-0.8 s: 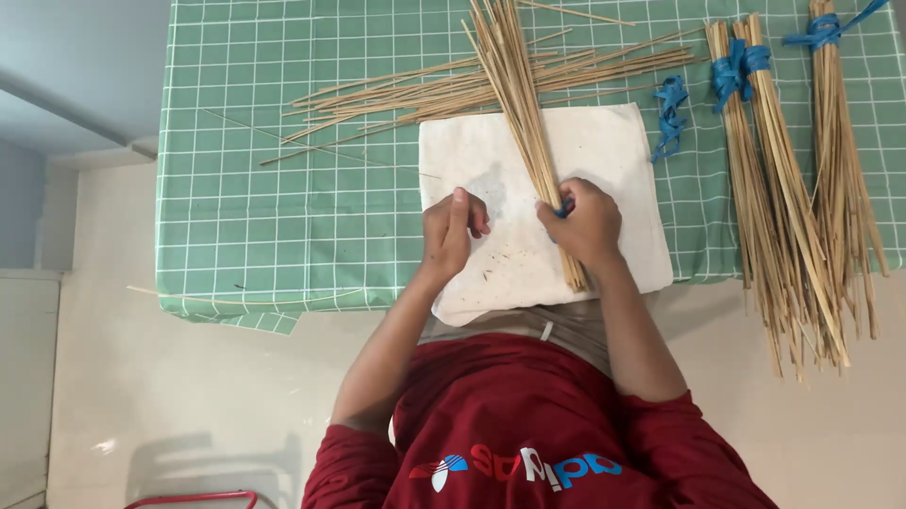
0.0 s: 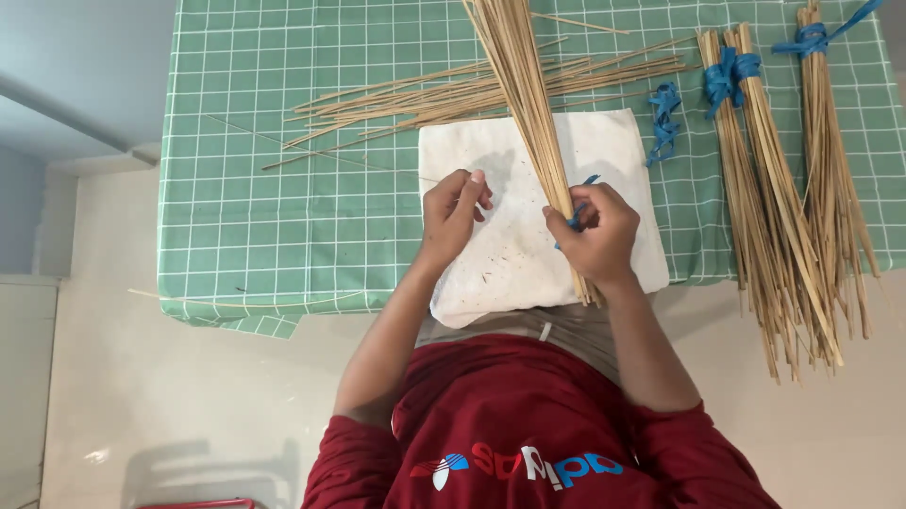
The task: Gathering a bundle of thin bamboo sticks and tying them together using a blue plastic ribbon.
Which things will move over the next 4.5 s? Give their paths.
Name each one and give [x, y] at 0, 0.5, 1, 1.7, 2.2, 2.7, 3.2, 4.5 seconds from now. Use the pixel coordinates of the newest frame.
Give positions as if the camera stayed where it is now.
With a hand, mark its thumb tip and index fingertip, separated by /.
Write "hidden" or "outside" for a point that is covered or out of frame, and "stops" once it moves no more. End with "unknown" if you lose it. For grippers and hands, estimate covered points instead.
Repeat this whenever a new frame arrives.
bamboo stick bundle tied with blue ribbon: [527, 102] [619, 75] [655, 71] [681, 131] [681, 133] [668, 139] [661, 145] [688, 183]
left hand: [478, 172]/[490, 197] [545, 257]/[537, 216] [511, 252]/[515, 232] [500, 259]/[506, 241] [499, 257]/[505, 241] [479, 247]/[487, 251] [474, 249]/[482, 255] [445, 154]/[509, 150]
right hand: [550, 208]/[566, 199] [561, 173]/[572, 173] [564, 177]/[575, 169] [590, 175]/[596, 168] [589, 173]/[599, 169] [602, 176]/[597, 184] [601, 182]/[596, 195] [716, 145]/[696, 177]

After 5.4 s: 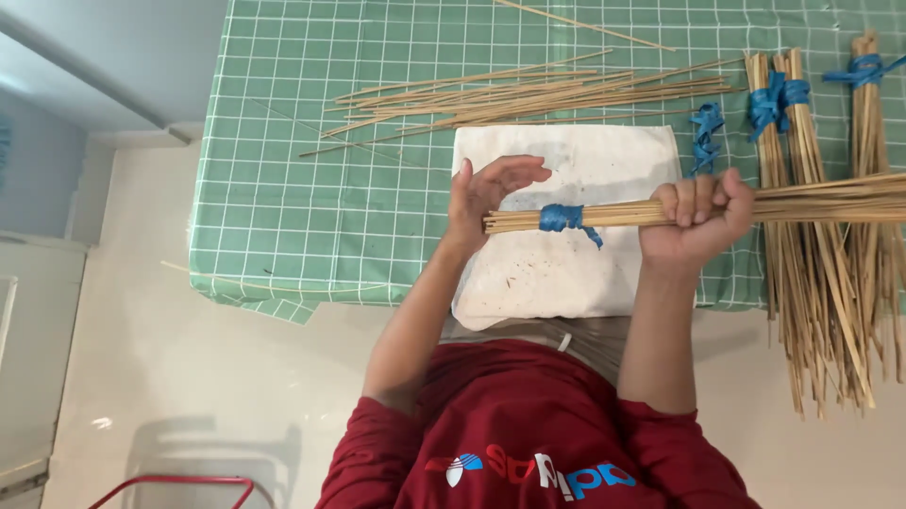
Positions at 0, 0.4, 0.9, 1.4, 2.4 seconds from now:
bamboo stick bundle tied with blue ribbon: [722, 206] [720, 214] [783, 218] [805, 223] [806, 275]
left hand: [470, 160]/[541, 165] [481, 166]/[549, 170] [528, 207]/[550, 190] [535, 214]/[537, 213] [522, 179]/[531, 158]
right hand: [724, 175]/[719, 207] [739, 181]/[720, 213] [736, 189]/[716, 218] [765, 202]/[722, 193] [846, 268]/[843, 234]

